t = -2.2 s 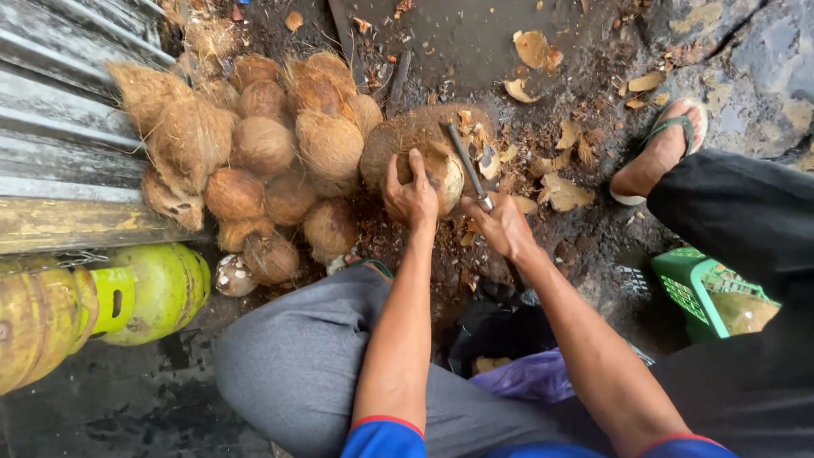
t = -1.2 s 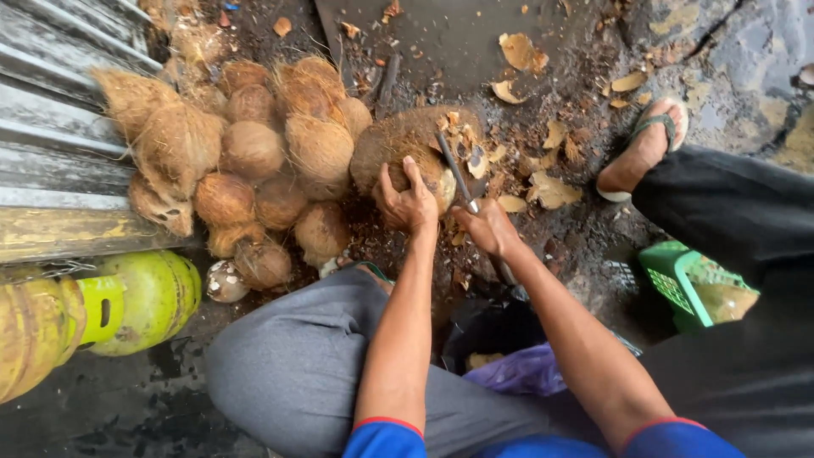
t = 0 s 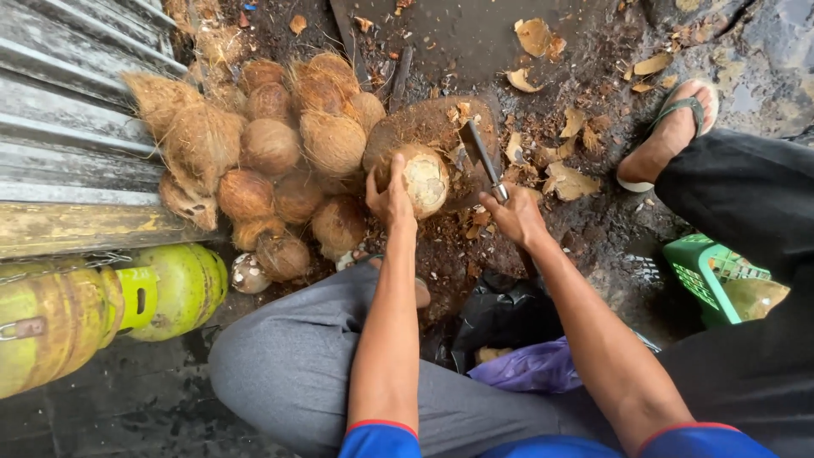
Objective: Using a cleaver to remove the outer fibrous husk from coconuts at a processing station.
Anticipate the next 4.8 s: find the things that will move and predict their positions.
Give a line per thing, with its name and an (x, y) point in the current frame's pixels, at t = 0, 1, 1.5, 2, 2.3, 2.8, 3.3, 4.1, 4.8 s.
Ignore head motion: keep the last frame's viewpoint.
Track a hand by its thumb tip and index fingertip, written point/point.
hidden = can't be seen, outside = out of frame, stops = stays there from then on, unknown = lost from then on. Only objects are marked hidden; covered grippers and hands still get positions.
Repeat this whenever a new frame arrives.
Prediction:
partly shelled coconut: (415, 181) (422, 175) (403, 180) (426, 169) (425, 168) (427, 166) stops
metal cleaver: (497, 190) (468, 191) (494, 196) (512, 167) (501, 164) (495, 173) (484, 171) (473, 161) (493, 165)
left hand: (402, 151)/(381, 162) (424, 159)/(387, 164) (376, 159)/(360, 166) (440, 150)/(394, 137) (444, 161)/(396, 141) (441, 166)/(395, 143) (439, 162)/(392, 144) (441, 175)/(393, 149) (437, 169)/(389, 147)
right hand: (480, 199)/(495, 211) (456, 204)/(469, 220) (475, 209)/(490, 223) (474, 183)/(497, 204) (471, 175)/(494, 200) (472, 181)/(486, 196) (455, 174)/(478, 168) (442, 170)/(470, 154) (480, 165)/(489, 165)

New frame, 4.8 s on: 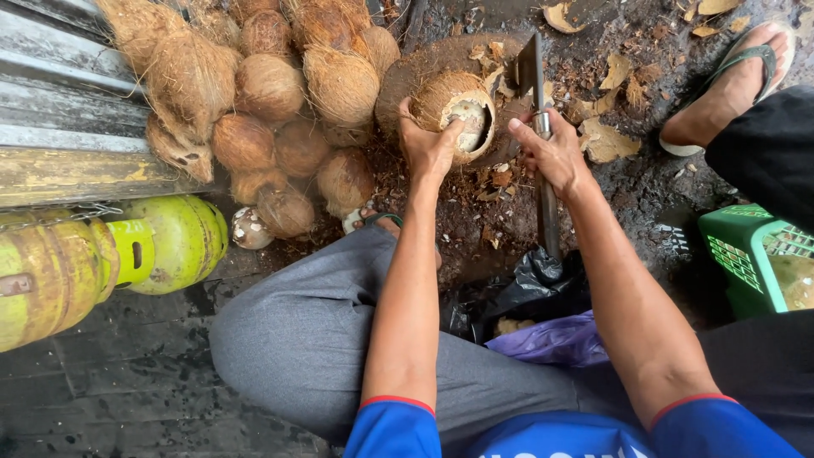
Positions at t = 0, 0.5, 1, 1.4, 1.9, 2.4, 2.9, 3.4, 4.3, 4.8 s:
partly shelled coconut: (453, 116) (445, 118) (446, 123) (447, 120) (461, 108) (463, 105) (461, 102) (462, 103) (457, 106) (466, 103)
metal cleaver: (542, 125) (588, 131) (572, 160) (562, 163) (558, 167) (576, 151) stops
left hand: (461, 125)/(408, 98) (452, 124)/(412, 111) (455, 118)/(404, 114) (461, 120)/(414, 110) (478, 116)/(410, 103) (477, 109)/(414, 96) (478, 108)/(413, 99) (481, 104)/(422, 102) (475, 119)/(412, 104) (476, 112)/(431, 94)
right hand: (511, 121)/(521, 122) (562, 126)/(571, 127) (548, 163)/(570, 160) (542, 173)/(559, 168) (545, 181)/(561, 164) (554, 131)/(566, 128) (481, 131)/(490, 121) (483, 134)/(479, 115) (478, 133)/(480, 127) (489, 130)/(483, 110)

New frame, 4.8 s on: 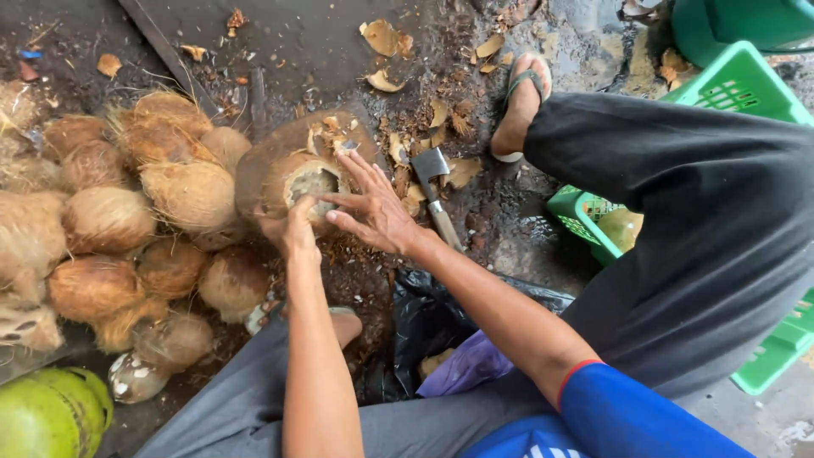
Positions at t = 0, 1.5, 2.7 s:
partly shelled coconut: (305, 191) (301, 195) (339, 174)
left hand: (317, 197)/(270, 193) (284, 192)/(258, 199) (304, 162)/(307, 150)
right hand: (327, 215)/(318, 196) (323, 209)/(327, 189) (347, 206)/(350, 126)

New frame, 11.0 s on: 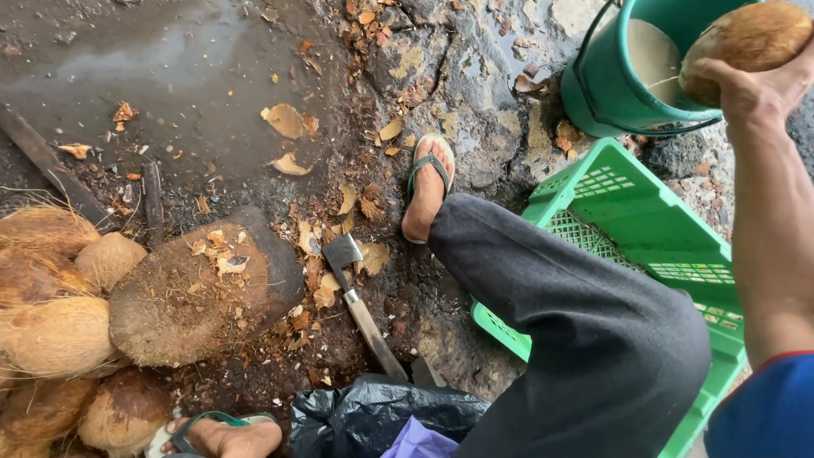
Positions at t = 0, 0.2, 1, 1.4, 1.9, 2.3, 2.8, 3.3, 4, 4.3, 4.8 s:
partly shelled coconut: (748, 53) (748, 59) (643, 71) (212, 388) (155, 392) (204, 350) (212, 356) (226, 346) (222, 339) (222, 338) (244, 322)
broad brown coconut shell shard: (373, 257) (373, 257) (373, 257) (373, 257) (381, 256) (389, 254) (388, 211) (260, 293) (250, 292) (246, 292) (252, 304)
right hand: (704, 60)/(808, 25) (776, 51)/(786, 43) (750, 75)/outside (257, 443)/(196, 302) (147, 385)/(187, 338) (373, 254)/(400, 240) (403, 216)/(399, 207) (263, 305)/(251, 300) (238, 326)/(204, 327) (245, 309)/(220, 309) (236, 320)/(220, 321)

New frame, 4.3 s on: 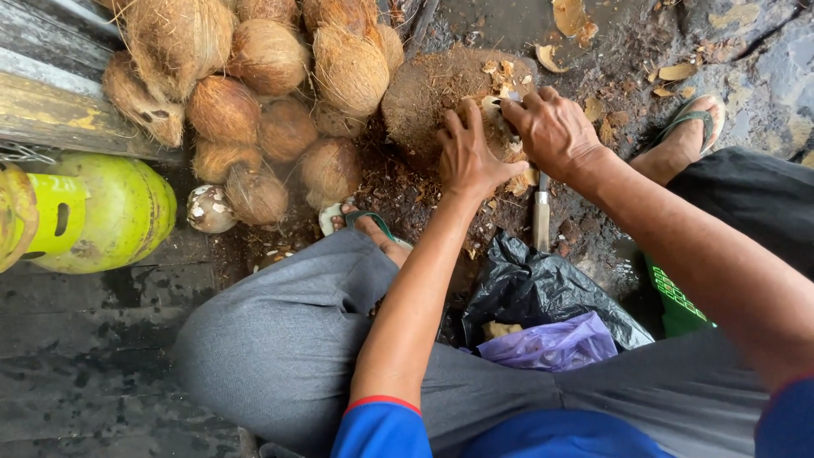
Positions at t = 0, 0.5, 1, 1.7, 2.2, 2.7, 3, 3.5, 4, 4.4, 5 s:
partly shelled coconut: (493, 130) (502, 133) (500, 137) (498, 141) (489, 144) stops
broad brown coconut shell shard: (511, 112) (522, 121) (524, 122) (526, 124) (528, 125) (568, 155) (601, 126) (564, 76) stops
left hand: (526, 163)/(472, 98) (520, 176)/(475, 93) (533, 170)/(479, 100) (505, 184)/(467, 103) (500, 192)/(455, 107) stops
right hand: (535, 112)/(506, 104) (531, 114)/(520, 106) (516, 125)/(510, 110) (538, 102)/(524, 95) (543, 113)/(533, 105) (572, 144)/(584, 109) (489, 161)/(494, 134) (488, 173)/(482, 123) (487, 169)/(476, 125) (484, 166)/(483, 150) (488, 174)/(488, 159)

